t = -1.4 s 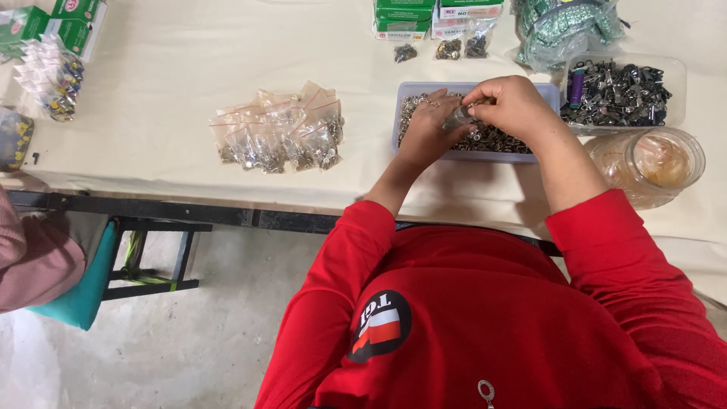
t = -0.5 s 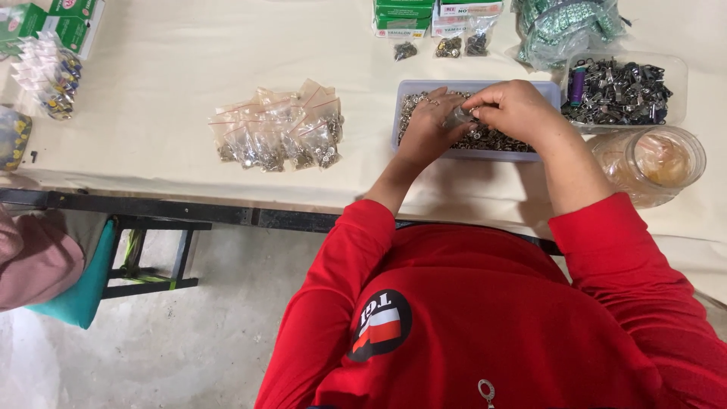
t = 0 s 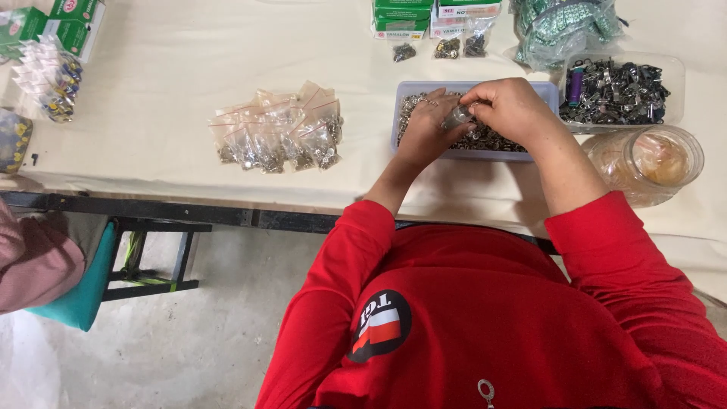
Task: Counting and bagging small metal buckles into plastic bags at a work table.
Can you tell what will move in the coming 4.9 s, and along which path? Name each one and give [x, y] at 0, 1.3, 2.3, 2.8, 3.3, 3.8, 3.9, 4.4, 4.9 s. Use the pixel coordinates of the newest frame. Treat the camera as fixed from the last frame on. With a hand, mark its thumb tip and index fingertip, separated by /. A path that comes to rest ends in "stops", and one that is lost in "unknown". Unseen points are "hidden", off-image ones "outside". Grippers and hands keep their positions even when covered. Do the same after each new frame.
small clear zip bag of buckles: [457, 117] [458, 116] [458, 115] [457, 116] [460, 116] [467, 116] [463, 114] [463, 119] [442, 143]
left hand: [478, 125]/[467, 102] [473, 125]/[464, 103] [474, 126]/[464, 101] [473, 126]/[464, 101] [449, 98]/[470, 93] [467, 131]/[480, 121] [470, 132]/[477, 127] [470, 126]/[481, 116] [443, 153]/[448, 149]
right hand: [475, 107]/[464, 103] [485, 104]/[481, 101] [474, 108]/[471, 103] [471, 103]/[465, 101] [479, 89]/[474, 72] [485, 85]/[485, 88] [475, 91]/[475, 96] [472, 101]/[476, 105] [459, 132]/[462, 127]

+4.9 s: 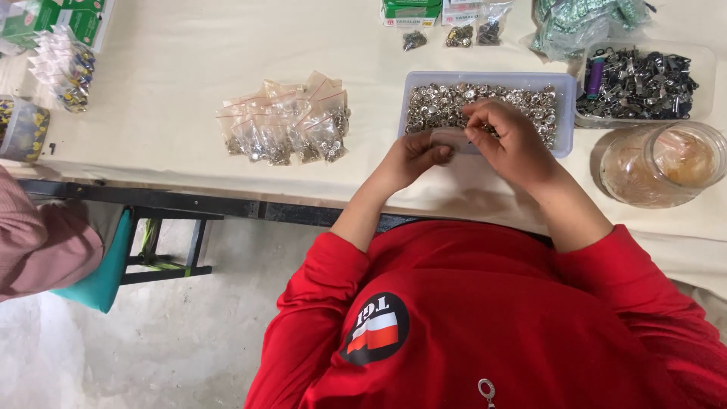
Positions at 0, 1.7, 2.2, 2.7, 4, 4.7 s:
small clear zip bag of buckles: [450, 141] [270, 131] [272, 134] stops
small clear zip bag of buckles: hidden hidden hidden [671, 119] [457, 148] [448, 187]
left hand: [451, 150]/[457, 145] [285, 149]/[242, 138] [309, 128]/[252, 102] [458, 157]/[451, 105] [459, 138]/[470, 132] [470, 189]/[474, 172]
right hand: [468, 128]/[471, 123] [652, 167]/[665, 167] unknown

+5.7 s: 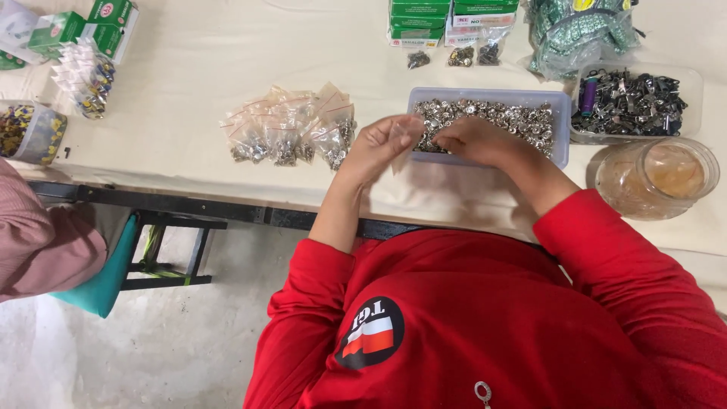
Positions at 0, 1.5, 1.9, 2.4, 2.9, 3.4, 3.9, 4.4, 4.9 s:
small clear zip bag of buckles: [404, 141] [452, 121] stops
left hand: [415, 139]/[419, 119] [465, 133]/[460, 101] [464, 135]/[464, 107] [465, 133]/[464, 109] [464, 132]/[461, 106] [464, 132]/[460, 107] [466, 136]/[463, 110] [463, 130]/[459, 106] [462, 131]/[459, 108]
right hand: [435, 142]/[433, 143] [497, 122]/[489, 113] [476, 130]/[460, 128] [490, 114]/[478, 107] [491, 144]/[483, 130] [501, 128]/[501, 115] [477, 117]/[473, 105] [504, 129]/[495, 116] [499, 114]/[490, 110]

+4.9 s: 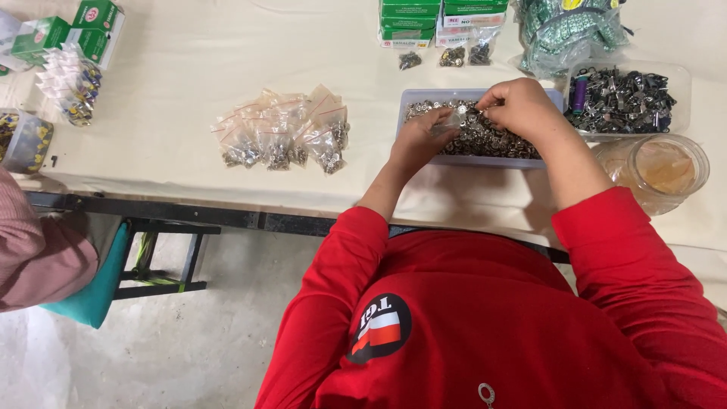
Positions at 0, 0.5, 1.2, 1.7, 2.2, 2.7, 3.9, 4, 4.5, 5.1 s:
right hand: [491, 115]/[481, 111] [476, 109]/[468, 102] [465, 109]/[454, 109] [489, 138]/[485, 130] [470, 119]/[465, 115] [461, 108]/[458, 105] [476, 136]/[474, 131] [484, 127]/[478, 125] [468, 114]/[463, 110] [472, 115]/[466, 108]

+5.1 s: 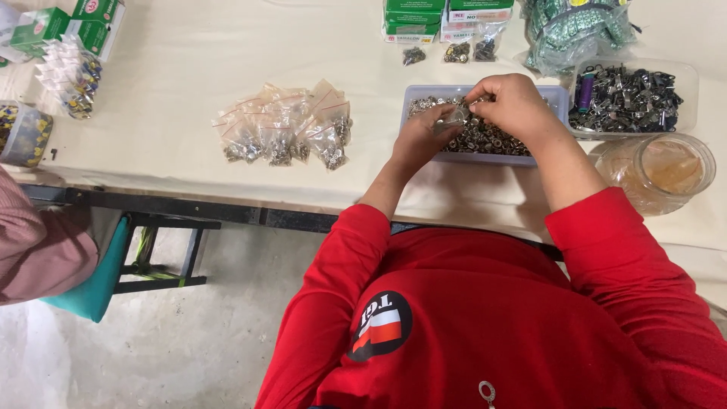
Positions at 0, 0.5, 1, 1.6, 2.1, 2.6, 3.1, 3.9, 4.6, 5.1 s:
left hand: [459, 131]/[455, 106] [459, 131]/[451, 106] [459, 130]/[454, 106] [458, 129]/[451, 105] [458, 130]/[453, 104] [458, 131]/[454, 106] [460, 132]/[454, 107] [459, 129]/[456, 105] [442, 102]/[454, 79] [443, 129]/[477, 127]
right hand: [477, 111]/[471, 104] [470, 108]/[464, 102] [465, 104]/[460, 101] [472, 100]/[464, 99] [493, 123]/[489, 122] [469, 108]/[466, 106] [473, 107]/[467, 106] [475, 103]/[462, 100] [462, 105]/[462, 97] [468, 116]/[469, 109]

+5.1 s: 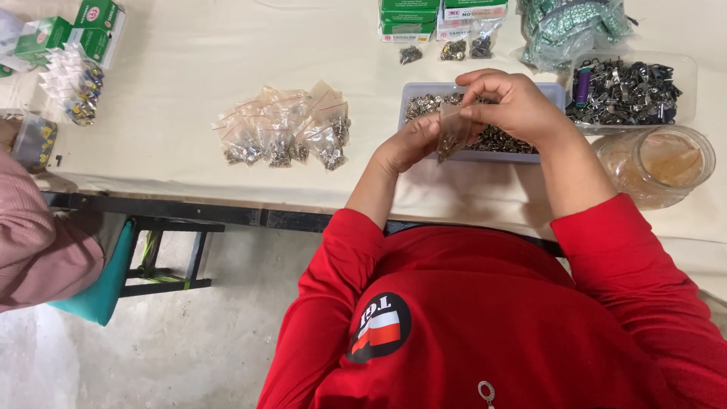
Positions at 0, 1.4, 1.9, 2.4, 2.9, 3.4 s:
small clear zip bag of buckles: [452, 128] [437, 116] stops
left hand: [439, 127]/[474, 125] [456, 128]/[449, 101] stops
right hand: [465, 114]/[466, 107] [486, 116]/[482, 109] [462, 108]/[454, 99] [464, 106]/[456, 97] [460, 105]/[451, 101] [476, 95]/[471, 91]

